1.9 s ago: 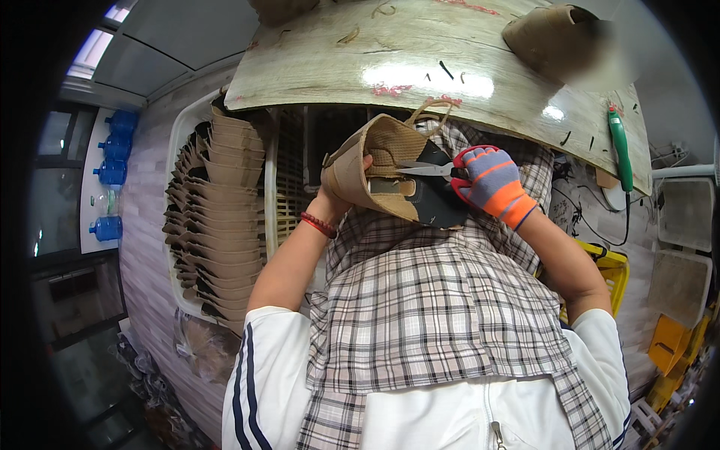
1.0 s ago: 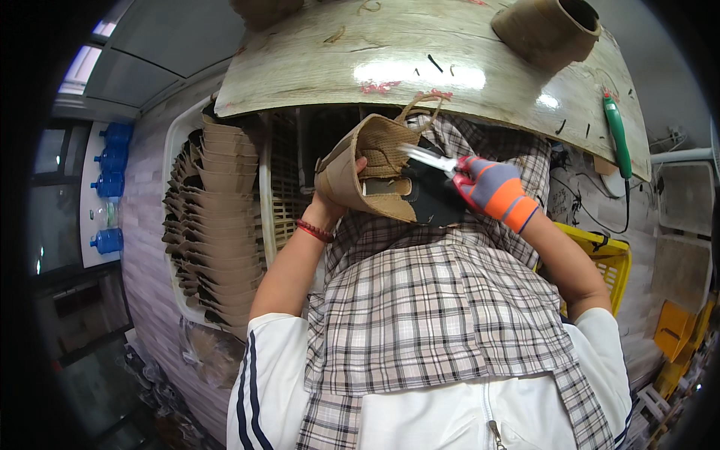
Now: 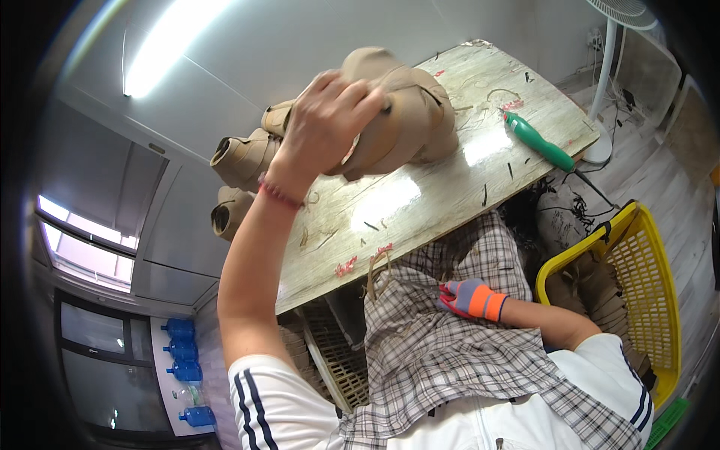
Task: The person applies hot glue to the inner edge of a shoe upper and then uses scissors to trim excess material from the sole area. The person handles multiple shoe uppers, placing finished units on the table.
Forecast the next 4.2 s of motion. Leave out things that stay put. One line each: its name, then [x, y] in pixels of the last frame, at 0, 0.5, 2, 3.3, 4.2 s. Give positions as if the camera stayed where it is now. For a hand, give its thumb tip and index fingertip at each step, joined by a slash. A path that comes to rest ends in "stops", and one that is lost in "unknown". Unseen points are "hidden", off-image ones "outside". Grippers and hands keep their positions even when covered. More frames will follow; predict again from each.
tan shoe upper: [380, 118] [413, 110] [428, 153] stops
tan shoe upper: [238, 162] [238, 162] [403, 322] [396, 322] [397, 322]
left hand: [366, 105]/[380, 92] [408, 70]/[428, 53] [355, 344]/[368, 337] [370, 326]/[375, 317] [369, 326]/[375, 317]
right hand: [442, 300]/[445, 294] [440, 308]/[447, 297] [462, 293]/[456, 278] [447, 296]/[442, 283] [457, 299]/[453, 284]

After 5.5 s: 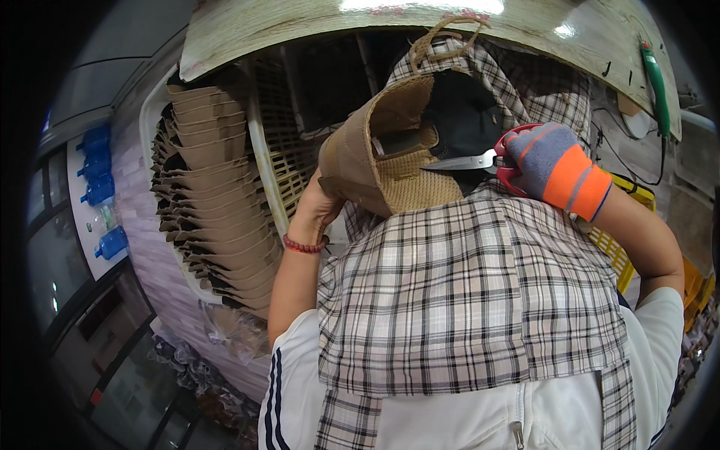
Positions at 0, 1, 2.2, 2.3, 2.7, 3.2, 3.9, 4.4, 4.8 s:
red-handled scissors: [487, 161] [474, 169] [442, 150] [440, 151] [437, 154] [445, 126] [426, 120] [469, 137] [469, 120]
tan shoe upper: [391, 146] [393, 146] [387, 148] [386, 148] [386, 148] [391, 143] [390, 138] [393, 135] [394, 129]
left hand: [368, 178]/[358, 150] [367, 177]/[363, 162] [371, 185]/[374, 164] [371, 185]/[373, 164] [371, 184]/[372, 163] [340, 132]/[344, 112] [344, 115]/[350, 102] [368, 106]/[369, 86] [369, 102]/[371, 87]
right hand: [500, 172]/[505, 152] [492, 179]/[492, 159] [456, 192]/[472, 139] [452, 192]/[466, 142] [461, 167]/[469, 147] [470, 145]/[483, 154] [445, 139]/[471, 143] [476, 122]/[496, 184] [477, 108]/[497, 162]

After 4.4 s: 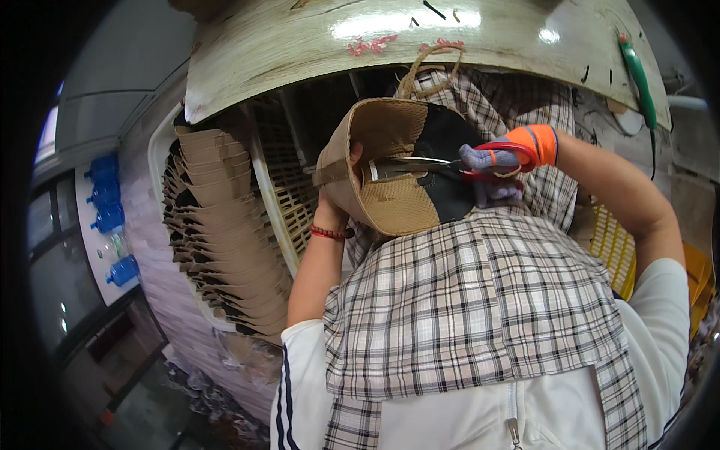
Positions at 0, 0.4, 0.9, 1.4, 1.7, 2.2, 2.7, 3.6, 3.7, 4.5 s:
red-handled scissors: [456, 164] [454, 148] [488, 154] [511, 125] [509, 123] [519, 117] [531, 123] [467, 117] [466, 117] [477, 118]
tan shoe upper: [388, 166] [389, 160] [361, 178] hidden outside outside stops
left hand: [361, 143]/[361, 123] [362, 138]/[363, 123] [325, 150]/[338, 131] unknown
right hand: [459, 150]/[486, 206] [459, 137]/[486, 184] [507, 176]/[505, 179] [527, 131]/[493, 161] [530, 131]/[492, 160] [545, 131]/[495, 150] [540, 137]/[513, 141] [487, 124]/[484, 106] [485, 125]/[482, 107] [491, 129]/[490, 109]

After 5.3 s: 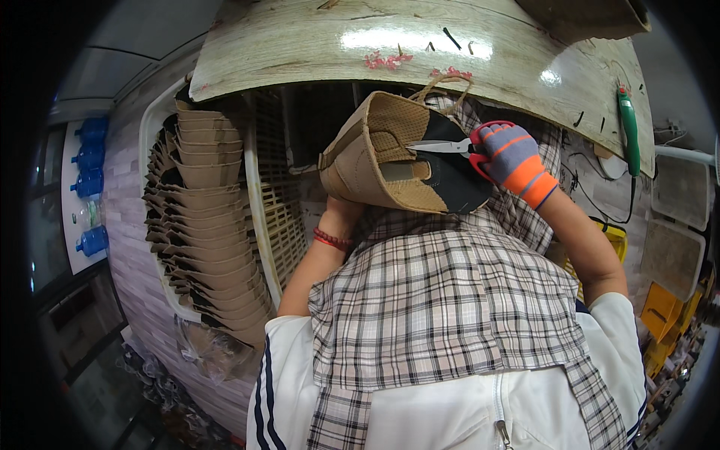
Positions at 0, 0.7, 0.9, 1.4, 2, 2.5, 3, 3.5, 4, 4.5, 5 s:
red-handled scissors: [465, 147] [465, 146] [460, 147] [470, 142] [472, 183] [452, 210] [442, 189] [426, 183] [424, 191] [425, 193] [429, 164]
tan shoe upper: [389, 155] [390, 155] [393, 155] [393, 153] [389, 162] [381, 184] [379, 182] [381, 182] [380, 182] [378, 184] [382, 174]
left hand: [369, 148]/[368, 138] [368, 148]/[368, 136] [373, 146]/[374, 136] [371, 147]/[371, 135] [348, 182]/[350, 171] [359, 212]/[350, 198] [355, 207]/[357, 193] [354, 210]/[359, 199] [355, 209]/[358, 194] [357, 211]/[359, 197] [341, 150]/[346, 136]
right hand: [480, 159]/[480, 140] [481, 156]/[482, 137] [477, 156]/[480, 137] [478, 158]/[485, 144] [480, 197]/[484, 180] [467, 218]/[470, 202] [457, 198]/[459, 180] [444, 192]/[447, 174] [431, 230]/[450, 185] [436, 209]/[460, 194] [430, 181]/[458, 199]

